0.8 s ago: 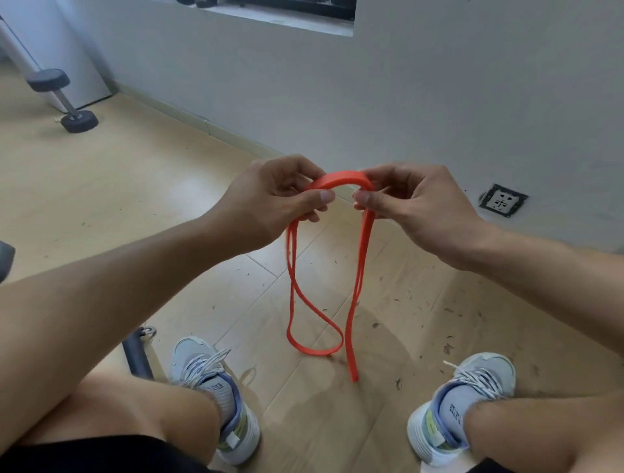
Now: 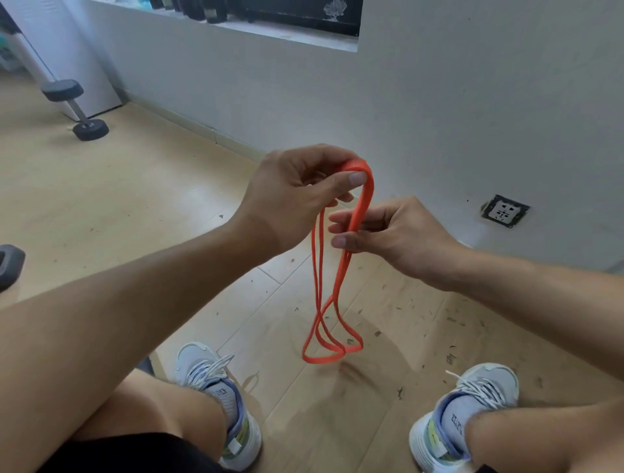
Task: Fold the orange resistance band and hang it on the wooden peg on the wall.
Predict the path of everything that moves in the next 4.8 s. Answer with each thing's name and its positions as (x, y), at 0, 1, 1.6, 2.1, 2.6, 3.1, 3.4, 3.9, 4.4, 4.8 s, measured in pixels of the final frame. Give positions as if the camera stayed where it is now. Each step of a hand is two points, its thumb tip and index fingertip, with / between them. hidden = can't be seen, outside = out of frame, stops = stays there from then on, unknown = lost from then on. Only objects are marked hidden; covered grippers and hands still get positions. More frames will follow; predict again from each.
orange resistance band: (359, 210) (349, 221) (372, 229) (357, 253) (354, 238) (351, 260) (346, 253) (338, 250) (337, 257) (338, 256)
left hand: (355, 175)/(358, 160) (286, 124)/(287, 119) (255, 182)/(245, 169) (364, 270)/(354, 238) (341, 240)/(336, 238) (356, 276)/(344, 267) (357, 267)/(339, 272) (333, 266)/(318, 262) (311, 258)/(307, 250) (335, 263)/(316, 265)
right hand: (336, 235)/(328, 224) (344, 244)/(335, 235) (372, 249)/(370, 247) (361, 263)/(356, 262) (370, 275)/(370, 269) (356, 276)/(359, 284) (352, 271)/(348, 268) (345, 270)/(347, 263) (338, 284)/(340, 275) (347, 283)/(343, 278)

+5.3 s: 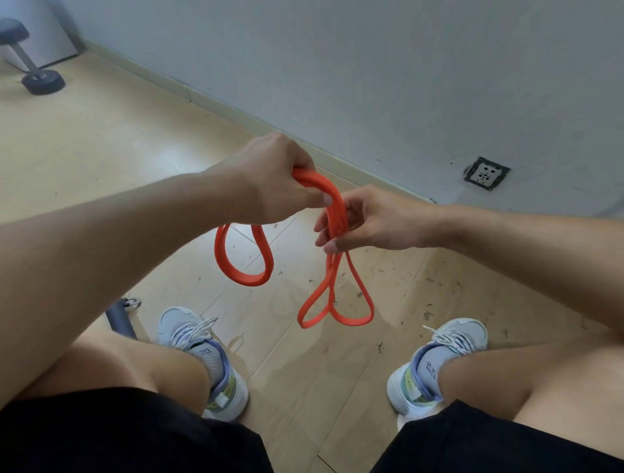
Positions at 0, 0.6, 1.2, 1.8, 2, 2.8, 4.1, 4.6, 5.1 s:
orange resistance band: (324, 185) (324, 194) (320, 184) (327, 121) (322, 113) (342, 152) hidden hidden hidden
left hand: (340, 191)/(313, 198) (332, 203)/(321, 196) (320, 183)/(317, 181) (326, 120)/(320, 117) (316, 111)/(312, 106) (340, 161)/(341, 157) unknown
right hand: (328, 245)/(320, 233) (328, 222)/(321, 210) (329, 208)/(322, 199) (327, 252)/(335, 251) (330, 237)/(341, 240) (349, 164)/(346, 163) unknown

